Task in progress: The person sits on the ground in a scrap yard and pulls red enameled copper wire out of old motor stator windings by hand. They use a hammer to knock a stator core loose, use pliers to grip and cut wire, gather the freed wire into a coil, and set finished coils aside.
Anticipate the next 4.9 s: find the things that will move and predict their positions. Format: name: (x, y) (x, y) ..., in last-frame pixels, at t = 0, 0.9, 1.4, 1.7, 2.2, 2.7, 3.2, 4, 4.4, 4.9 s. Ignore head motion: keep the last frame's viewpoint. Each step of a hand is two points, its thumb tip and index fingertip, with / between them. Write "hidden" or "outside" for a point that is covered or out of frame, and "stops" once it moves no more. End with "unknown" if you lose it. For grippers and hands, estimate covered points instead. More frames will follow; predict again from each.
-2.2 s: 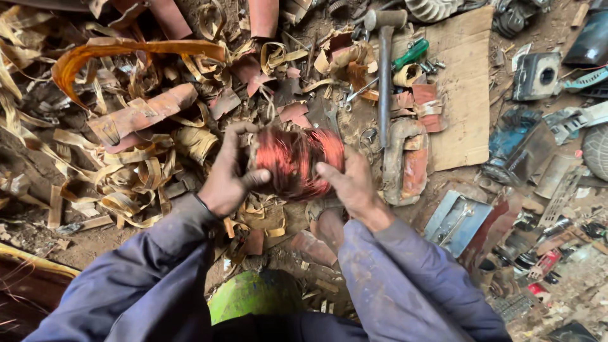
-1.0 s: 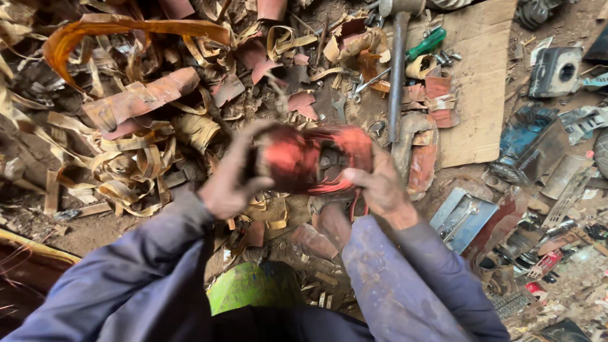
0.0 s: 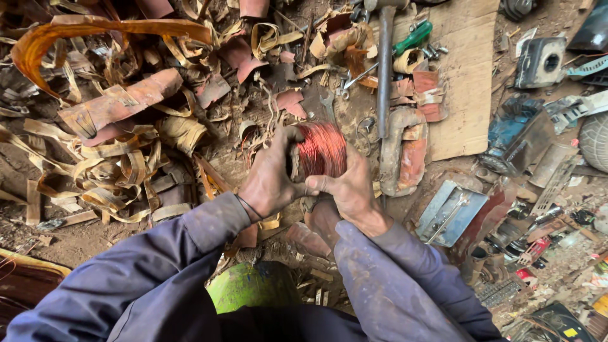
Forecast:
red enameled copper wire coil: (320, 155) (326, 145) (321, 145) (307, 163) (287, 182) (282, 178) (275, 180) (272, 175) (257, 172) (260, 175)
tape-wrapped oval insulation ring: (293, 160) (309, 162) (299, 155) (277, 159) (274, 155) (270, 151) (266, 136) hidden hidden hidden
left hand: (318, 192)/(299, 135) (325, 188)/(295, 121) (313, 165)/(299, 164) (281, 174)/(274, 163) (273, 161)/(280, 160) (269, 149)/(278, 149) (263, 139)/(265, 138) (278, 110)/(274, 112) (289, 105)/(261, 118) (264, 105)/(254, 120)
right hand: (307, 180)/(313, 141) (325, 138)/(345, 121) (319, 152)/(339, 129) (300, 182)/(321, 135) (284, 195)/(282, 159) (281, 198)/(275, 151) (288, 229)/(264, 149) (256, 179)/(257, 145) (246, 174)/(253, 152) (260, 227)/(255, 130)

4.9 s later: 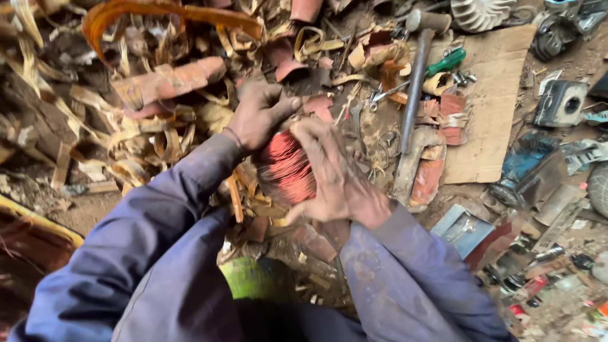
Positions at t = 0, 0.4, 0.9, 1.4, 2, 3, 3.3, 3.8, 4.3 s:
red enameled copper wire coil: (287, 168) (286, 160) (283, 162) (279, 157) (285, 156) (292, 149) (291, 173) (324, 196) (369, 173)
tape-wrapped oval insulation ring: hidden (288, 124) (291, 119) (293, 115) (291, 104) (300, 102) (260, 105) (202, 70) (126, 43)
left hand: (298, 103)/(285, 116) (291, 99)/(277, 112) (295, 92)/(283, 108) (289, 85)/(277, 84) (285, 81)/(279, 96) (291, 97)/(289, 102) (243, 58)/(241, 65) (138, 14)/(121, 15) (111, 38)/(60, 11)
right hand: (282, 217)/(296, 124) (296, 158)/(303, 127) (302, 161)/(296, 120) (292, 164)/(284, 140) (301, 152)/(292, 112) (318, 124)/(312, 106) (300, 162)/(302, 159) (355, 228)/(352, 223) (389, 222)/(403, 209)

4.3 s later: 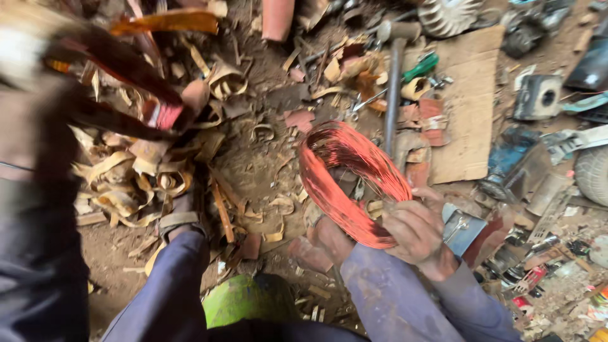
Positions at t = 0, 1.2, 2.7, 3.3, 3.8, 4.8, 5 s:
red enameled copper wire coil: (353, 183) outside outside outside outside outside outside
tape-wrapped oval insulation ring: (100, 76) hidden (227, 339) stops
left hand: (82, 74)/(27, 53) outside outside/(318, 319) outside outside unknown
right hand: (378, 232)/(390, 218) outside outside outside/(404, 340) outside outside outside

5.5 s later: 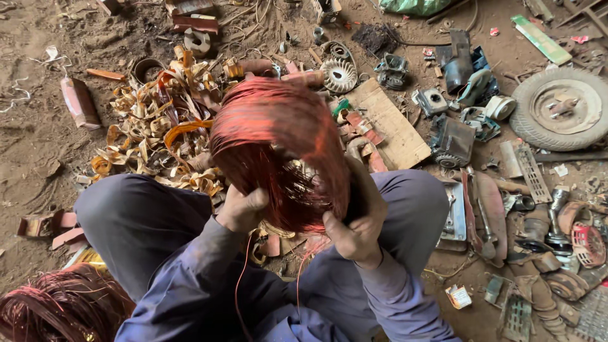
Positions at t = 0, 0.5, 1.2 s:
red enameled copper wire coil: (280, 154) (274, 133) (302, 162)
left hand: (260, 196)/(278, 149) (271, 158)/(262, 153) (335, 233)/(315, 183)
right hand: (328, 214)/(348, 157) (337, 165)/(343, 142) (318, 164)/(311, 169)

